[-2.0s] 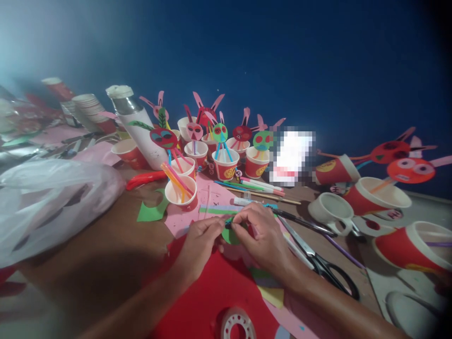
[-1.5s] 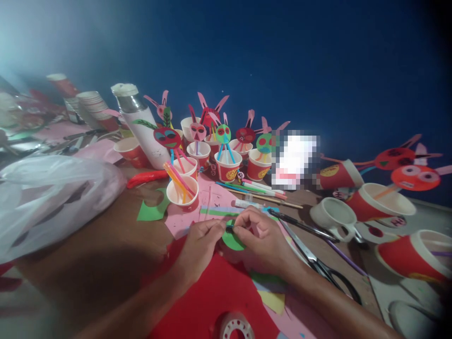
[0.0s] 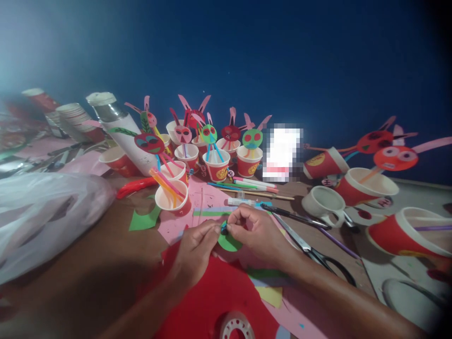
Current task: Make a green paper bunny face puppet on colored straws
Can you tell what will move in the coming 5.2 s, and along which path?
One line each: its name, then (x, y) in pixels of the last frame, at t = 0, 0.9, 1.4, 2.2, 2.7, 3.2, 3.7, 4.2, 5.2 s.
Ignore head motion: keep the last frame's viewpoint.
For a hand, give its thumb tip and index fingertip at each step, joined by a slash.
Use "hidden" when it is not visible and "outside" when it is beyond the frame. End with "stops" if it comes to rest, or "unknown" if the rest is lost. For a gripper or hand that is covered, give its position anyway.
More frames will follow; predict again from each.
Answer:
left hand: (222, 226)/(223, 247) (224, 227)/(233, 232) (224, 225)/(233, 228) (222, 225)/(232, 227) (220, 222)/(222, 234) (222, 226)/(220, 236) (222, 224)/(219, 236) (214, 219)/(217, 234) (224, 229)/(230, 229)
right hand: (234, 226)/(233, 231) (234, 225)/(233, 228) (234, 224)/(233, 227) (234, 224)/(233, 228) (235, 216)/(231, 214) (226, 229)/(225, 230) (233, 214)/(236, 231) (230, 223)/(235, 234) (230, 223)/(228, 222)

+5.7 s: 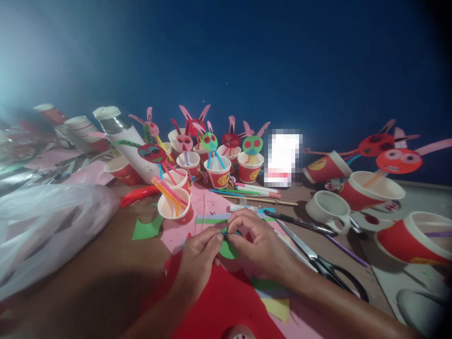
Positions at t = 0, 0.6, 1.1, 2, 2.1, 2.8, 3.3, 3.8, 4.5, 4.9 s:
green paper circle face: (229, 246) (227, 245) (230, 247) (232, 250) (232, 250) (232, 248) (232, 246) (228, 248) (229, 248) (240, 260)
left hand: (224, 234)/(229, 248) (224, 236)/(232, 243) (226, 237)/(234, 244) (226, 238)/(234, 246) (227, 239)/(235, 246) (228, 236)/(230, 251) (226, 234)/(230, 242) (221, 232)/(221, 245) (223, 233)/(226, 237) (226, 248)/(232, 236)
right hand: (234, 234)/(232, 237) (234, 238)/(235, 240) (236, 241)/(235, 240) (239, 244)/(240, 242) (239, 244)/(240, 242) (238, 242)/(238, 240) (237, 242)/(240, 239) (235, 233)/(242, 235) (234, 234)/(232, 237) (241, 232)/(237, 236)

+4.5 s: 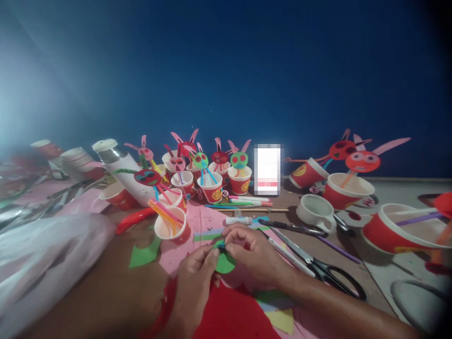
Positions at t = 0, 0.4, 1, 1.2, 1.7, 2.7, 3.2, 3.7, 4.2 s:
green paper circle face: (225, 260) (234, 270) stops
small blue and black paper eye: (220, 247) (224, 245) (220, 256) (220, 264) (221, 281) (225, 284) (225, 281) (225, 277) (225, 274)
left hand: (220, 247)/(224, 252) (224, 263)/(229, 250) (215, 257)/(214, 262) (214, 263)/(215, 266) (217, 281)/(222, 287) (218, 285)/(224, 293) (214, 284)/(224, 291) (214, 281)/(225, 288) (214, 279)/(225, 284)
right hand: (231, 247)/(228, 250) (236, 244)/(232, 248) (227, 254)/(224, 260) (224, 271)/(226, 268) (233, 272)/(227, 279) (234, 295)/(227, 279) (234, 294)/(228, 278) (236, 292)/(229, 275) (234, 290)/(229, 275)

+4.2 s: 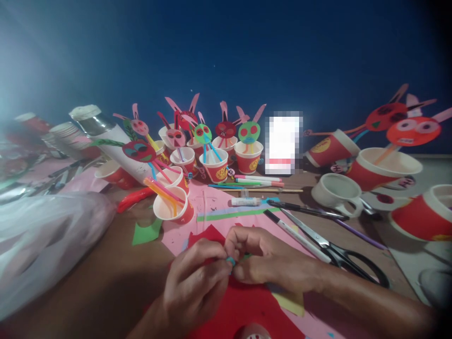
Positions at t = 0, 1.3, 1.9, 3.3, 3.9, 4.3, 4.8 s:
small blue and black paper eye: (231, 262) (225, 251) (224, 243) (226, 233) (233, 227) stops
left hand: (219, 265)/(232, 273) (218, 247)/(220, 251) (230, 245)/(224, 246) (232, 240)/(229, 244) (222, 241)/(226, 244) (229, 248)/(231, 251) (227, 230)/(223, 234)
right hand: (242, 280)/(236, 263) (237, 256)/(233, 254) (233, 240)/(238, 249) (230, 228)/(237, 239) (238, 224)/(241, 233) (240, 221)/(247, 228) (244, 223)/(247, 230)

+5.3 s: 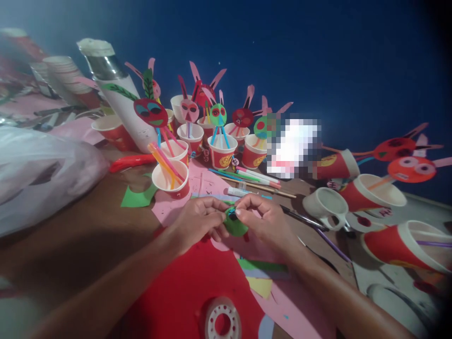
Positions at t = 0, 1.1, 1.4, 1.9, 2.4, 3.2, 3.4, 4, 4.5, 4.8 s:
green paper circle face: (236, 222) (232, 224) (232, 224) (232, 225) (232, 224) (232, 223) (231, 224) (230, 226) stops
left hand: (229, 217)/(229, 214) (224, 218)/(227, 222) (224, 218)/(228, 221) (225, 218)/(228, 221) (226, 217)/(228, 221) (230, 215)/(226, 224) (228, 214)/(224, 223) stops
right hand: (238, 211)/(241, 218) (237, 216)/(237, 222) (237, 215)/(238, 221) (236, 216)/(236, 223) (236, 215)/(237, 222) (235, 217)/(237, 223) (236, 215)/(235, 220) (232, 216)/(232, 218) (238, 211)/(232, 218) (233, 217)/(229, 221)

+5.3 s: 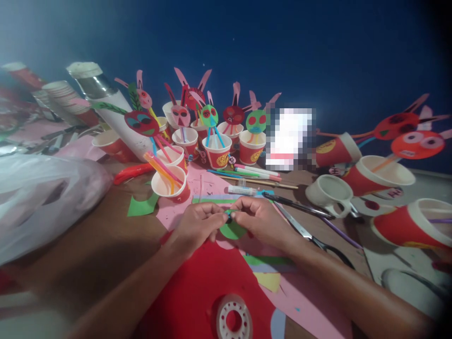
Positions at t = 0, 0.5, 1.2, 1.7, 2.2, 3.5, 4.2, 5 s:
green paper circle face: (232, 224) (230, 223) (229, 222) (225, 224) (225, 219) (229, 217) (223, 211) (221, 214)
small blue and black paper eye: (228, 216) (225, 216) (224, 213) (222, 214) (221, 212) (224, 208) (219, 204) (216, 206)
left hand: (226, 214)/(224, 224) (225, 214)/(219, 222) (217, 209)/(221, 218) (222, 212)/(217, 219) (214, 204)/(218, 218) (215, 206)/(218, 221) (216, 206)/(211, 218) (216, 206)/(210, 219)
right hand: (235, 215)/(234, 220) (242, 197)/(241, 217) (233, 214)/(236, 220) (230, 220)/(227, 224) (231, 214)/(233, 220) (232, 206)/(239, 217) stops

